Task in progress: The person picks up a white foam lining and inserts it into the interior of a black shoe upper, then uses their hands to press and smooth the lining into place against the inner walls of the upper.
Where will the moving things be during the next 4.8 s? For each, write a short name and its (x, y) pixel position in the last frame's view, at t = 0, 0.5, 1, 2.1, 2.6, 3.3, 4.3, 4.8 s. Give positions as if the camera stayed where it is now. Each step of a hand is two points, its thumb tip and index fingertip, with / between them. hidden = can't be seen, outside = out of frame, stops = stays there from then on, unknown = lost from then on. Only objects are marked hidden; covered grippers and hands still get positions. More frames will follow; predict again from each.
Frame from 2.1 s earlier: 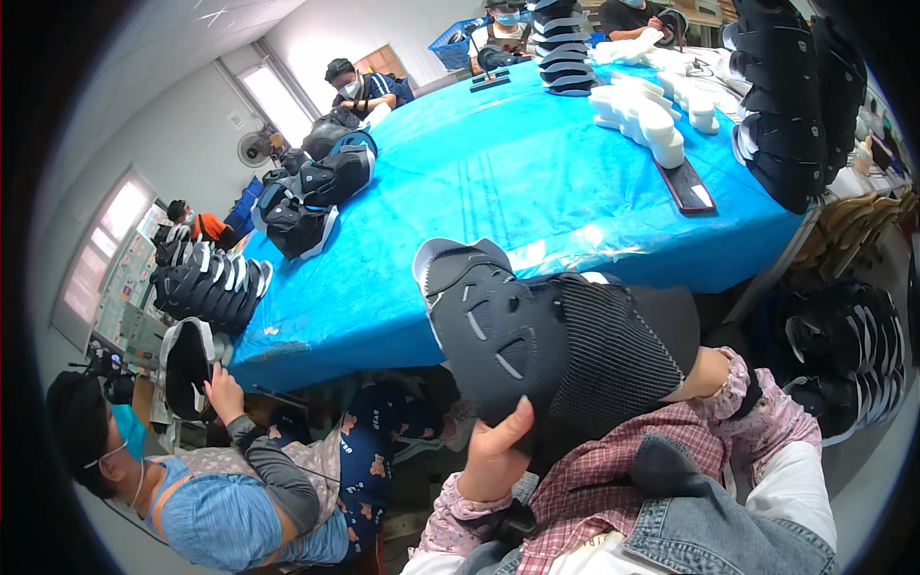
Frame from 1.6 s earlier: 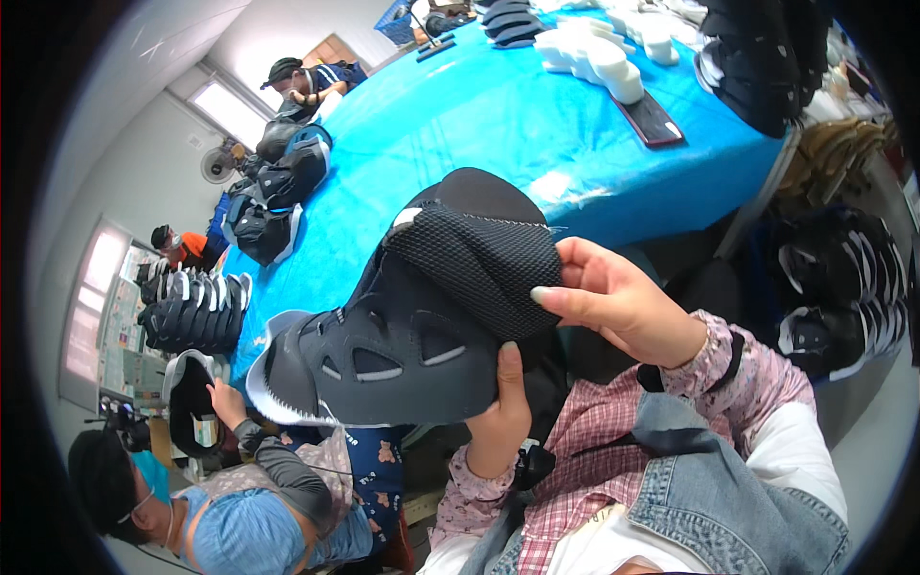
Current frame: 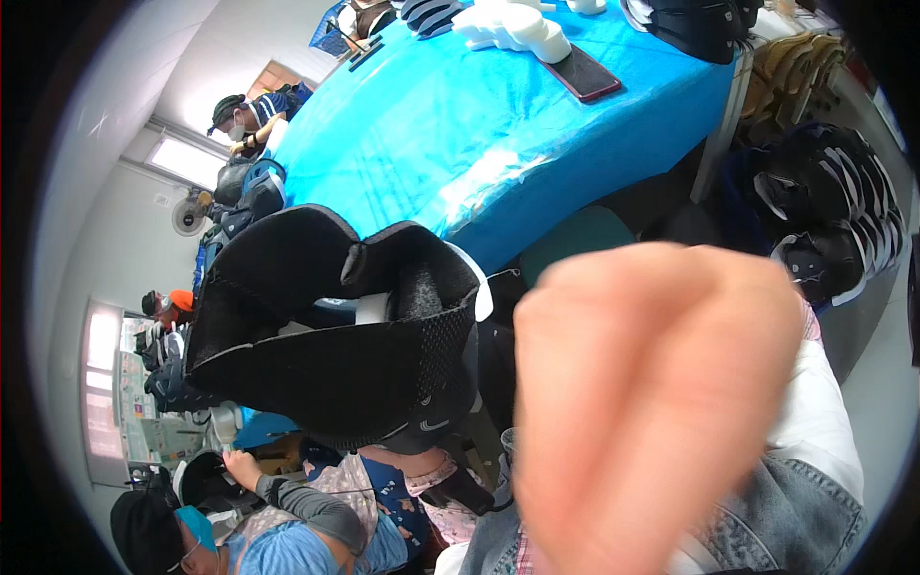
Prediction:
black shoe upper: (345, 338) (435, 281) (452, 314) (429, 325) (446, 377) (536, 325) (540, 318) (537, 315)
left hand: (222, 450)/(217, 407) (355, 422)/(357, 383) (311, 416)/(310, 380) (500, 393)/(475, 362) (360, 429)/(384, 363) (515, 345)/(541, 306) (524, 348)/(555, 315) (534, 345)/(563, 319)
right hand: (619, 511)/(574, 503) (545, 150)/(507, 179) (486, 303)/(459, 298) (508, 244)/(493, 232) (498, 313)/(489, 315) (580, 246)/(580, 257) (585, 228)/(590, 252) (585, 215)/(589, 236)

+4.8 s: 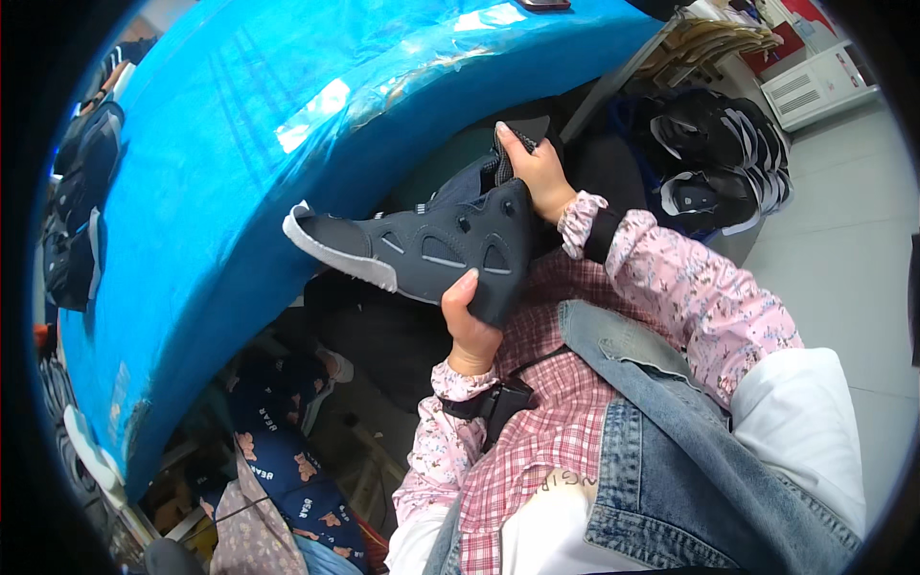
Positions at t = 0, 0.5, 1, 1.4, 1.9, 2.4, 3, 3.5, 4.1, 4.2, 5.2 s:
black shoe upper: (448, 244) (453, 247) (470, 244) (479, 234) stops
left hand: (464, 281)/(488, 245) (451, 279)/(484, 242) (435, 267)/(464, 226) (396, 250)/(420, 208) (381, 256)/(407, 213) (380, 254)/(405, 211) (380, 257)/(403, 213) (380, 255)/(407, 212) (374, 257)/(404, 213) (372, 258)/(399, 216) (378, 259)/(396, 223)
right hand: (503, 125)/(498, 151) (495, 156)/(504, 180) (486, 164)/(492, 172) (567, 170)/(585, 188) (573, 184)/(553, 186) (569, 189)/(551, 179) (584, 178)/(565, 182) (584, 193)/(575, 188) (594, 194)/(586, 207) (587, 193)/(580, 207) (583, 164)/(567, 175)

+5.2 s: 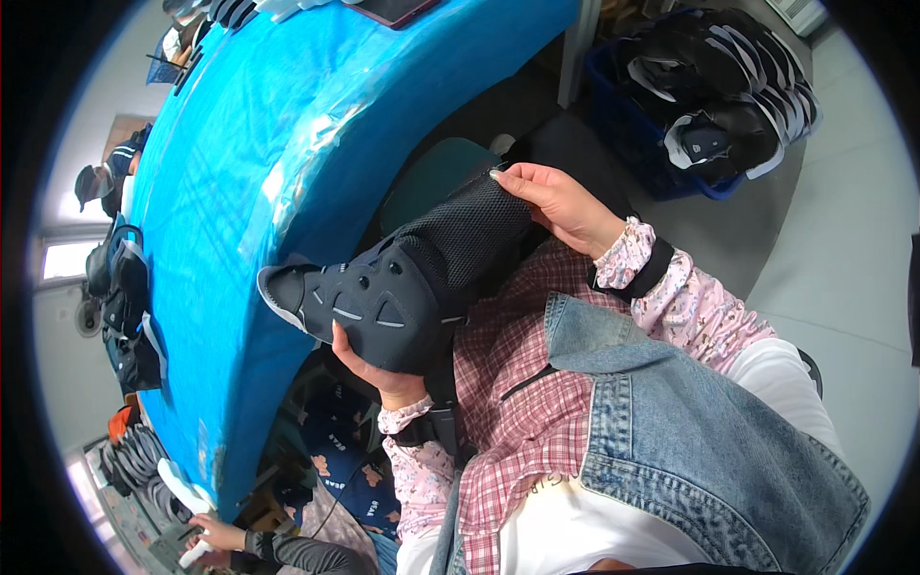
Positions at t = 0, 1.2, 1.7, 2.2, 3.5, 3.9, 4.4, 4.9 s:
black shoe upper: (405, 280) (400, 267) (425, 275) (440, 272) (435, 268) (434, 275) (428, 275) (421, 270)
left hand: (332, 330)/(353, 286) (349, 310)/(377, 267) (347, 294)/(379, 255) (384, 303)/(409, 266) (372, 276)/(399, 243) (373, 293)/(401, 257) (473, 309)/(461, 272) (376, 307)/(409, 265)
right hand: (500, 175)/(490, 191) (382, 160)/(427, 145) (397, 184)/(414, 175) (416, 190)/(424, 189) (428, 174)/(439, 174) (417, 176)/(435, 184) (448, 191)/(477, 216) (409, 168)/(398, 138)

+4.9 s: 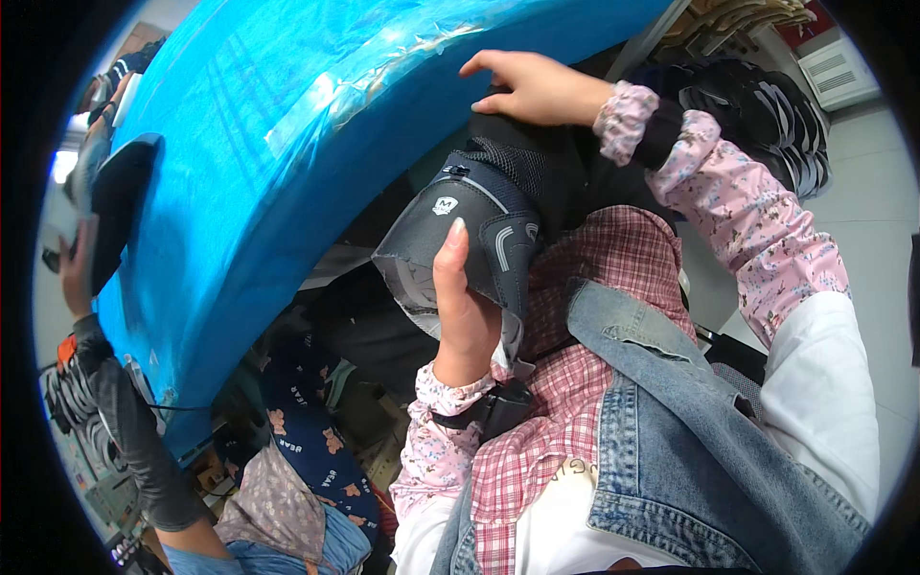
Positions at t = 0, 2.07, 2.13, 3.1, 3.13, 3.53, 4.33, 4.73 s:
black shoe upper: (482, 208) (489, 216) (483, 211) (487, 243) (485, 241) (477, 239) (478, 243) (488, 255)
left hand: (448, 226)/(484, 195) (510, 263)/(514, 220) (471, 252)/(502, 207) (404, 233)/(446, 199) (401, 234)/(443, 201) (386, 220)/(433, 188) (387, 229)/(429, 190) (411, 236)/(446, 206)
right hand: (487, 106)/(479, 76) (529, 129)/(529, 138) (515, 121)/(523, 121) (456, 131)/(473, 132) (455, 131)/(475, 131) (472, 154)/(479, 149) (466, 116)/(469, 118) (476, 144)/(480, 142)

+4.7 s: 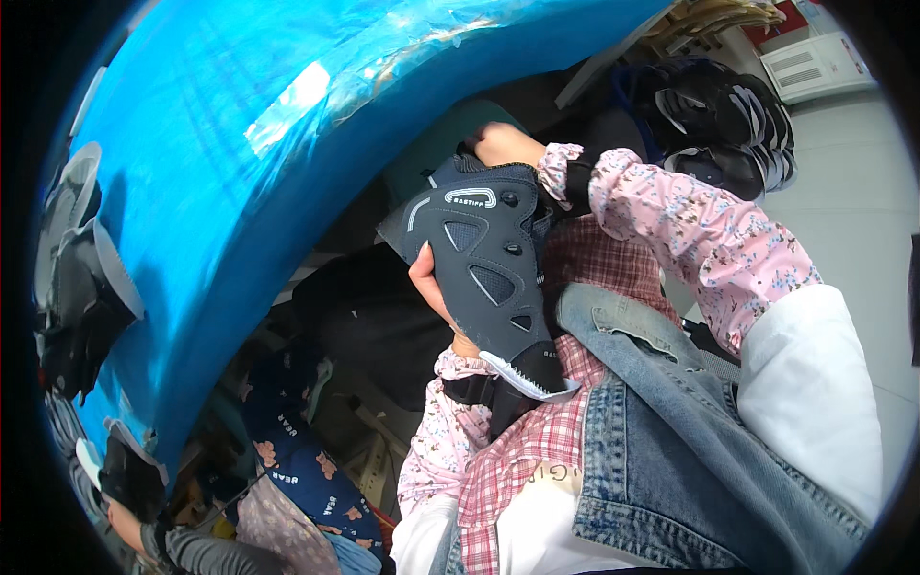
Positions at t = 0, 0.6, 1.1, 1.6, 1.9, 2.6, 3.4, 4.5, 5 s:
black shoe upper: (486, 262) (494, 239) (487, 239) (485, 238) (483, 242) (463, 226) outside outside (470, 124)
left hand: (414, 246)/(451, 213) (420, 223)/(459, 185) (418, 236)/(456, 205) (422, 230)/(466, 198) (426, 248)/(451, 211) (362, 194)/(414, 180) (389, 149)/(352, 109) outside (313, 59)/(345, 18)
right hand: (463, 145)/(465, 142) (511, 174)/(507, 164) (475, 87)/(482, 99) (466, 125)/(467, 122) (475, 96)/(479, 110) (473, 97)/(470, 118) outside (680, 32)/outside (730, 121)/(678, 28)

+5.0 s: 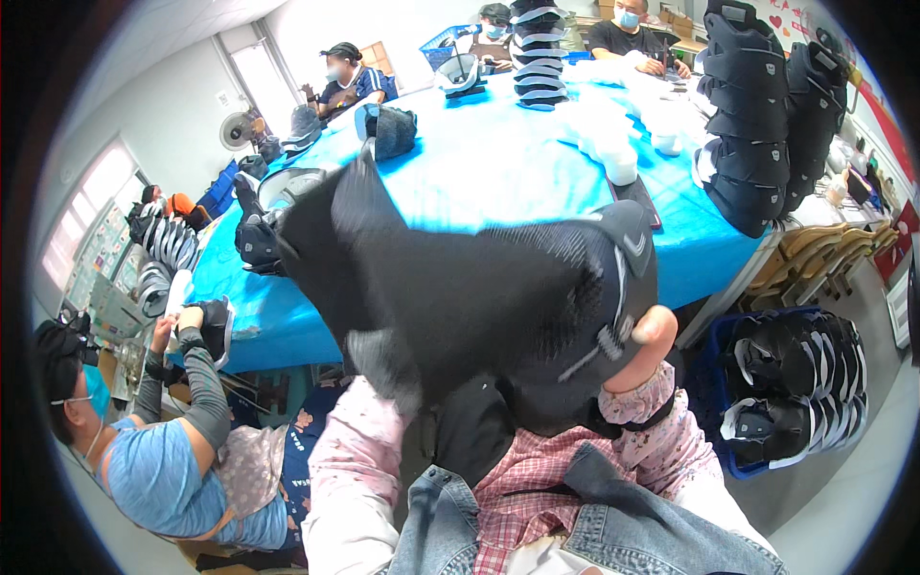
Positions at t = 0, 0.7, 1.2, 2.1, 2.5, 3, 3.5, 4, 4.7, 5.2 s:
black shoe upper: (489, 302) (577, 232) (577, 227) (635, 228) (596, 241) (549, 264) (580, 260) (589, 258) (564, 251) (530, 298)
left hand: (457, 252)/(479, 238) (432, 200)/(440, 175) (535, 140)/(521, 149) (599, 294)/(567, 216) (572, 293)/(547, 202) (449, 195)/(460, 144) (511, 235)/(498, 192) (497, 250)/(473, 214) (493, 297)/(500, 238) (388, 254)/(448, 242)
right hand: (649, 332)/(592, 271) (657, 308)/(652, 310) (679, 313)/(658, 271) (610, 300)/(617, 253) (734, 275)/(657, 222) (648, 339)/(627, 284) (588, 360)/(582, 329) (621, 338)/(624, 299) (654, 304)/(652, 255) (624, 352)/(620, 298)

